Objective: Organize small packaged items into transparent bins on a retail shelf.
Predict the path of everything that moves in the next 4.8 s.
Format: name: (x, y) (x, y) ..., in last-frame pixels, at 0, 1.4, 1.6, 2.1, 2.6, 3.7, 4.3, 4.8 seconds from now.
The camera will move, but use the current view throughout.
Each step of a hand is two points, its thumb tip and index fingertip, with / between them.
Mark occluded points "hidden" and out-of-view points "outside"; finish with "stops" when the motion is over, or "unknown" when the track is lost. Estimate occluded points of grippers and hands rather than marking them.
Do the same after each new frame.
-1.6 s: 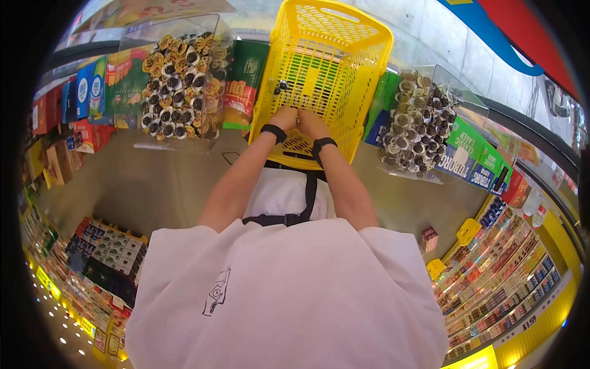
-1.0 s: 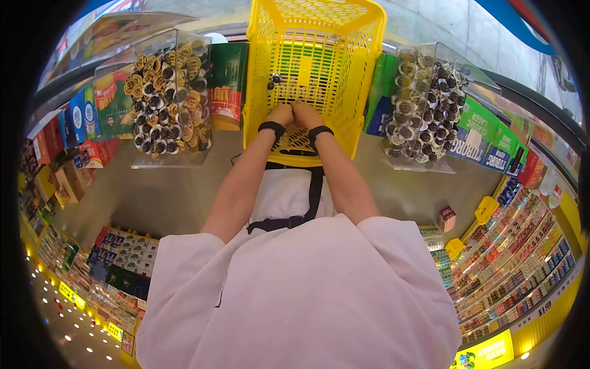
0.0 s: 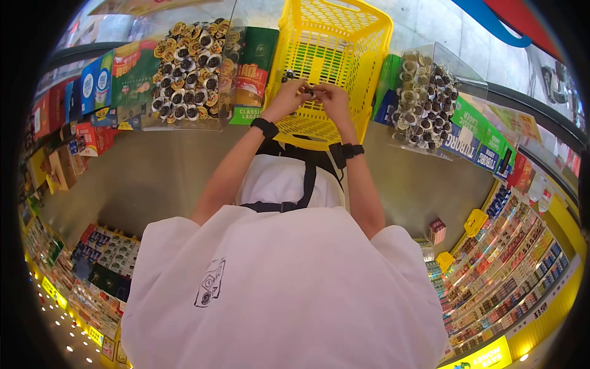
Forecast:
small dark jelly cup with white rim: (308, 90) (271, 114) (237, 114) (196, 109) (200, 99) (203, 110) stops
left hand: (308, 94)/(306, 87) (261, 129)/(260, 115) (224, 129)/(221, 116) (172, 122)/(170, 117) (193, 134)/(192, 123) (244, 144)/(261, 128) (299, 103)/(301, 98) (299, 106)/(294, 102)
right hand: (316, 90)/(314, 87) (273, 111)/(271, 103) (235, 112)/(231, 101) (190, 105)/(191, 104) (200, 103)/(200, 98) (285, 93)/(283, 91) (314, 96)/(312, 90) (303, 113)/(300, 97)

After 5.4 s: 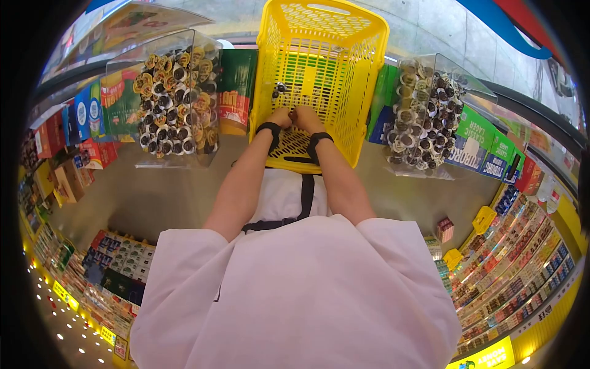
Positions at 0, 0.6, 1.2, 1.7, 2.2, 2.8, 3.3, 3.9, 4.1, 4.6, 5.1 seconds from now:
small dark jelly cup with white rim: (292, 114) (308, 110) (296, 127) (267, 130) (170, 121) (174, 107) (169, 120) (173, 115) stops
small dark jelly cup with white rim: (280, 89) (280, 89) (280, 89) (280, 89) (280, 89) (280, 89) (280, 89) (280, 89) (280, 89) (288, 93) (295, 98)
left hand: (289, 119)/(287, 116) (304, 115)/(304, 109) (293, 142)/(291, 136) (249, 159)/(247, 144) (139, 154)/(134, 146) (156, 148)/(152, 136) (152, 161)/(146, 151) (262, 165)/(267, 156) (283, 126)/(290, 115) (291, 95)/(290, 82) (289, 99)/(291, 88)
right hand: (293, 118)/(295, 116) (309, 113)/(312, 111) (306, 143)/(307, 137) (265, 149)/(265, 142) (157, 136)/(158, 130) (162, 116)/(167, 113) (141, 135)/(151, 132) (268, 114)/(284, 118) (295, 105)/(302, 99) (295, 100)/(297, 87) (289, 110)/(290, 91)

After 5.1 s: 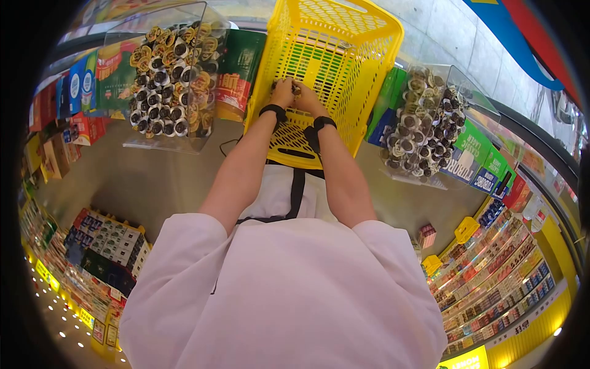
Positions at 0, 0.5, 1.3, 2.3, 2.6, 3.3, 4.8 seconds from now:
small dark jelly cup with white rim: (296, 89) (299, 81) (287, 102) (213, 110) (165, 89) (162, 62) (177, 66)
left hand: (289, 89)/(292, 79) (300, 82)/(296, 76) (274, 105)/(277, 100) (176, 134)/(177, 118) (130, 114)/(126, 100) (138, 102)/(130, 81) (301, 100)/(299, 91)
right hand: (288, 100)/(292, 81) (298, 86)/(303, 79) (286, 112)/(291, 99) (193, 125)/(197, 121) (145, 106)/(154, 103) (146, 65)/(152, 66) (311, 92)/(314, 85)

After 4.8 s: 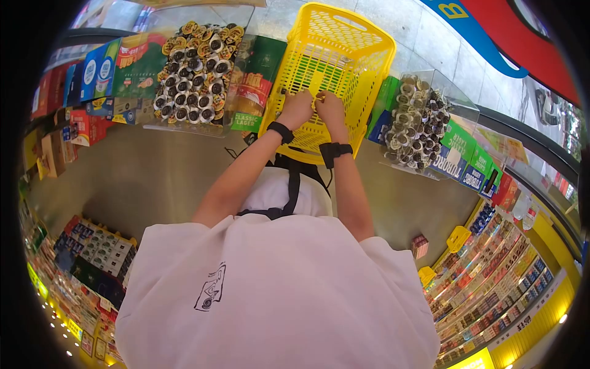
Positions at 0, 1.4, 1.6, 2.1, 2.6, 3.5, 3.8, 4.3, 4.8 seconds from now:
small dark jelly cup with white rim: hidden hidden hidden (311, 99) (304, 111) (276, 117) (243, 110) (196, 89) (199, 85)
left hand: (307, 104)/(305, 97) (297, 109)/(296, 111) (297, 108)/(296, 109) (309, 107)/(313, 106) (297, 107)/(299, 102) (265, 118)/(272, 109) (221, 118)/(228, 102) (168, 104)/(170, 91) (187, 115)/(188, 96)
right hand: (316, 98)/(318, 93) (315, 87)/(316, 87) (312, 97)/(313, 95) (310, 92)/(308, 96) (306, 107)/(306, 102) (278, 120)/(274, 112) (239, 110)/(235, 102) (192, 82)/(188, 78) (199, 79)/(198, 76)

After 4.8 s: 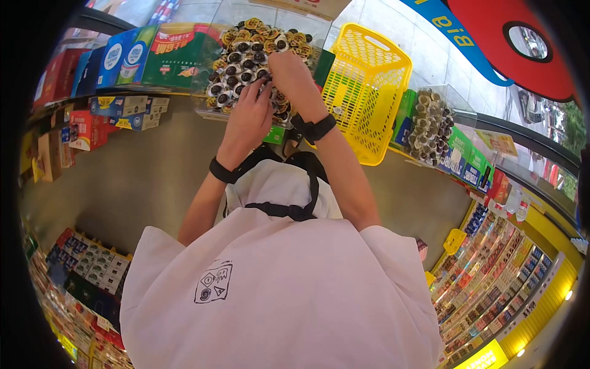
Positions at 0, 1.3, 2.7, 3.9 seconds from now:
left hand: (267, 100)/(269, 82) (333, 119)/(326, 109) (334, 108)/(334, 114) (344, 123)/(345, 117)
right hand: (274, 71)/(274, 68) (331, 122)/(324, 110) (341, 115)/(340, 111) (350, 122)/(350, 118)

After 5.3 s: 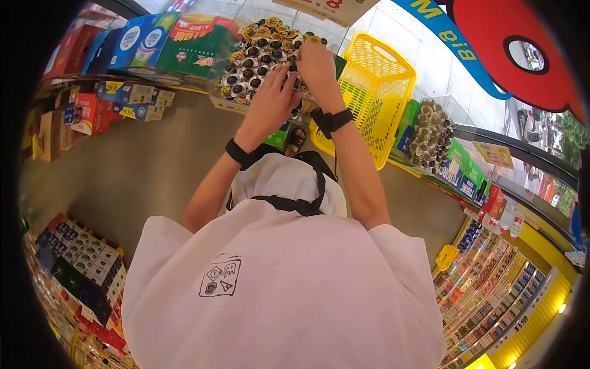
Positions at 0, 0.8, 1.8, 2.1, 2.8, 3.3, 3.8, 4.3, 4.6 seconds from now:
small dark jelly cup with white rim: (292, 66) (304, 64) (304, 64) hidden hidden hidden hidden hidden hidden
small dark jelly cup with white rim: hidden hidden hidden hidden (329, 132) (347, 120) (354, 117) (358, 125) (362, 123)
left hand: (298, 91)/(293, 71) (305, 105)/(313, 92) (330, 122)/(326, 123) (323, 131)/(322, 130) (322, 133)/(320, 133) (343, 119)/(343, 115) (356, 120)/(354, 114) (358, 126)/(357, 121) (362, 120)/(364, 118)
right hand: (299, 58)/(302, 56) (316, 60)/(320, 59) (334, 130)/(332, 120) (331, 139)/(325, 125) (328, 141)/(325, 137) (345, 120)/(344, 118) (361, 118)/(362, 120) (364, 125)/(363, 125) (367, 124)/(366, 122)

